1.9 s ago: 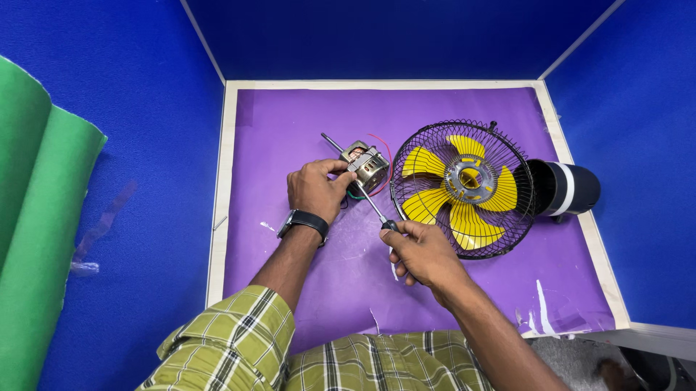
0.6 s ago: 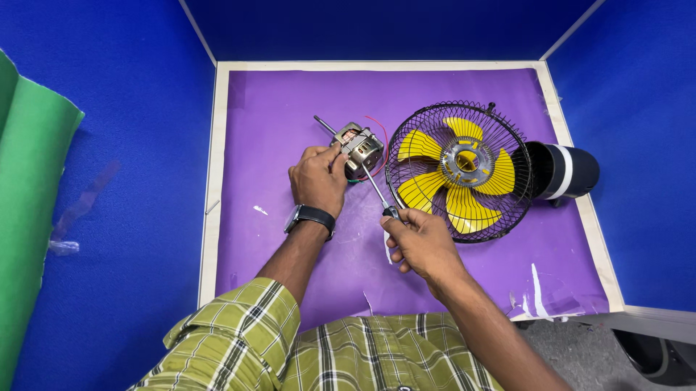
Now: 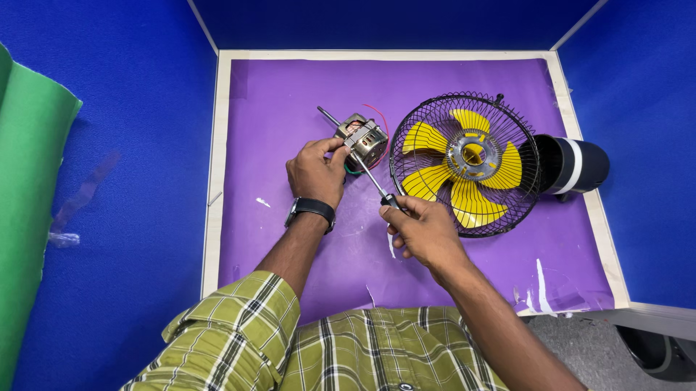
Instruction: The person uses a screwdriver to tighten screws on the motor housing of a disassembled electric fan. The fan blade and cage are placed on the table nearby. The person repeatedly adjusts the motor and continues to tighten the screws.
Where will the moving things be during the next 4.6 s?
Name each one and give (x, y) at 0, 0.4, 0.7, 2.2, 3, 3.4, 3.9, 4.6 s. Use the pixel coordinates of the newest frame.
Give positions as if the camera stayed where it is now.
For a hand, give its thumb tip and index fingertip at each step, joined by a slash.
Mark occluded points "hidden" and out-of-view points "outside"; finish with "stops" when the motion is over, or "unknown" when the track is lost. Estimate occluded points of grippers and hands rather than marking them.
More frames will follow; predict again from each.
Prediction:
black-handled screwdriver: (386, 197) (385, 196) (386, 196) (381, 197) (386, 193) (382, 195) (386, 190) (402, 175)
black fan cage with yellow blades: (467, 163) (467, 163) (467, 163) (467, 163) (467, 163) (467, 163) (467, 163) (494, 139)
left hand: (345, 150)/(341, 143) (347, 150)/(342, 145) (349, 151)/(341, 144) (349, 145)/(346, 135) (349, 145)/(346, 135) (349, 143)/(350, 125) (348, 141)/(346, 133) (349, 141)/(344, 132)
right hand: (384, 211)/(380, 216) (381, 210)/(379, 215) (382, 211)/(389, 221) (371, 205)/(378, 209) (391, 187)/(382, 207) (376, 211)/(387, 207) (384, 219)/(397, 209) (416, 208)/(434, 184)

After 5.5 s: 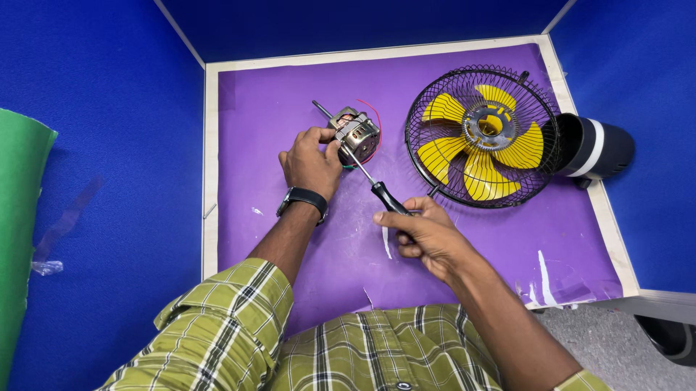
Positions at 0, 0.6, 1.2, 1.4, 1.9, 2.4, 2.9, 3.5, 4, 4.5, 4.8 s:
black-handled screwdriver: (378, 188) (382, 182) (386, 177) (391, 172) (378, 184) (384, 183) (382, 184) (387, 177) (384, 183) (382, 184) (378, 185)
right hand: (379, 213)/(401, 204) (402, 188)/(396, 209) (393, 207)/(412, 192) (401, 193)/(413, 185) (395, 188)/(384, 209) (391, 207)/(405, 202) (401, 188)/(392, 194) (395, 189)/(399, 202) (382, 209)/(404, 197) (400, 189)/(391, 207) (401, 180)/(390, 206)

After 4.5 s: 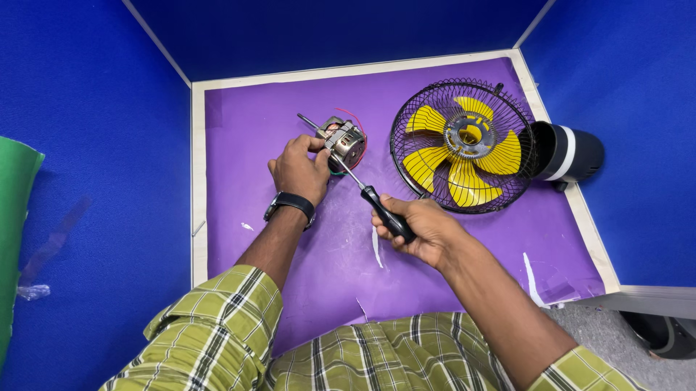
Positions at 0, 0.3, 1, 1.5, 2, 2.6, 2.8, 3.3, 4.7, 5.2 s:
right hand: (386, 197)/(379, 215) (386, 189)/(377, 214) (391, 196)/(383, 213) (381, 206)/(394, 200) (396, 187)/(392, 203) (370, 198)/(380, 210) (374, 189)/(366, 210) (366, 201)/(382, 196) (367, 193)/(376, 204) (368, 189)/(353, 207)

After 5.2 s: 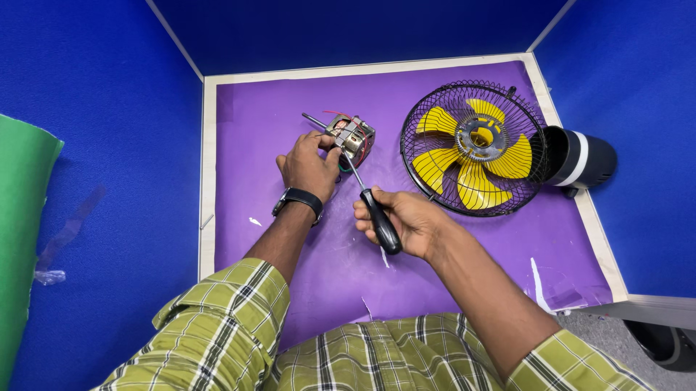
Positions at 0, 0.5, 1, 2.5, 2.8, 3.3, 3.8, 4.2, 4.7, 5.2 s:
black-handled screwdriver: (367, 197) (378, 195) (370, 200) (389, 190) (392, 189) (394, 174) (391, 188) (379, 204) (375, 210) (366, 201)
metal fan motor with wires: (351, 138) (352, 139) (353, 140) (352, 137) (349, 136) (350, 143) (348, 152) (342, 151) stops
left hand: (338, 152)/(332, 146) (340, 156)/(335, 148) (340, 156)/(335, 149) (349, 155)/(330, 144) (341, 150)/(323, 139) (333, 148)/(331, 133) (338, 163)/(330, 152) (332, 161)/(325, 152) (325, 161)/(320, 146) (325, 161)/(320, 146)
right hand: (376, 189)/(361, 205) (369, 201)/(383, 216) (373, 196)/(364, 216) (386, 199)/(392, 200) (388, 198)/(393, 200) (388, 181)/(392, 188) (385, 195)/(389, 201) (375, 215)/(379, 214) (369, 221)/(376, 217) (363, 211)/(370, 212)

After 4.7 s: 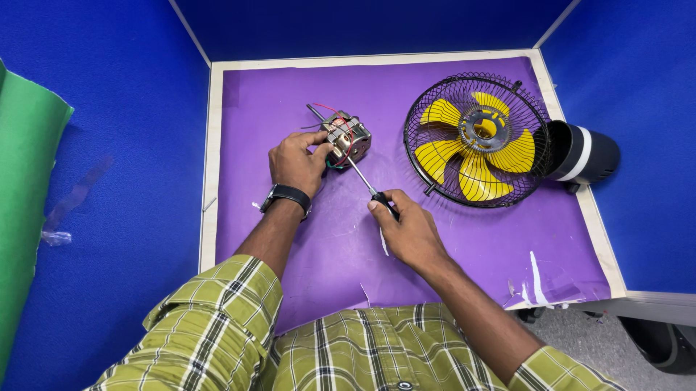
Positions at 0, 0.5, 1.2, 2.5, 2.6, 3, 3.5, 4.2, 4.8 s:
black-handled screwdriver: (377, 197) (369, 187) (368, 184) (364, 186) (365, 186) (364, 185) (368, 181) (363, 184) (366, 176)
right hand: (372, 206)/(379, 204) (366, 196)/(372, 198) (365, 194)/(372, 198) (360, 194)/(370, 197) (361, 194)/(369, 198) (359, 191)/(367, 198) (361, 190)/(371, 184) (365, 180)/(359, 191) (359, 184)/(373, 179)

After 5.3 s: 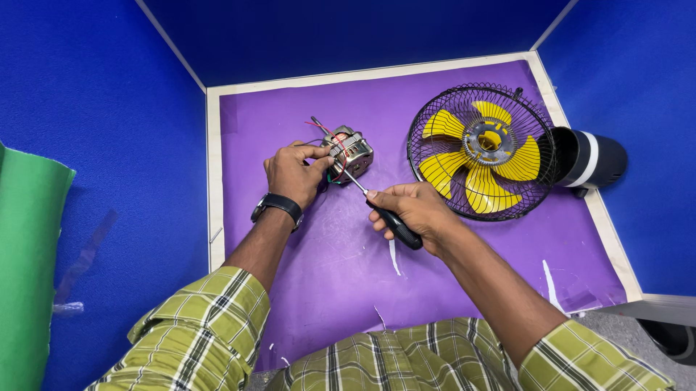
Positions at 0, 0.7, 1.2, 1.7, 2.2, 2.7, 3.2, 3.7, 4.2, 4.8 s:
black-handled screwdriver: (372, 200) (378, 195) (376, 194) (376, 202) (371, 206) (378, 201) (381, 196) (383, 204) (375, 201) (367, 213)
right hand: (373, 196)/(375, 208) (372, 205)/(385, 199) (371, 200)/(378, 207) (379, 195)/(373, 212) (378, 194)/(363, 215) (374, 215)/(386, 213) (378, 205)/(381, 216) (385, 200)/(380, 219) (373, 207)/(374, 220) (373, 209)/(367, 226)

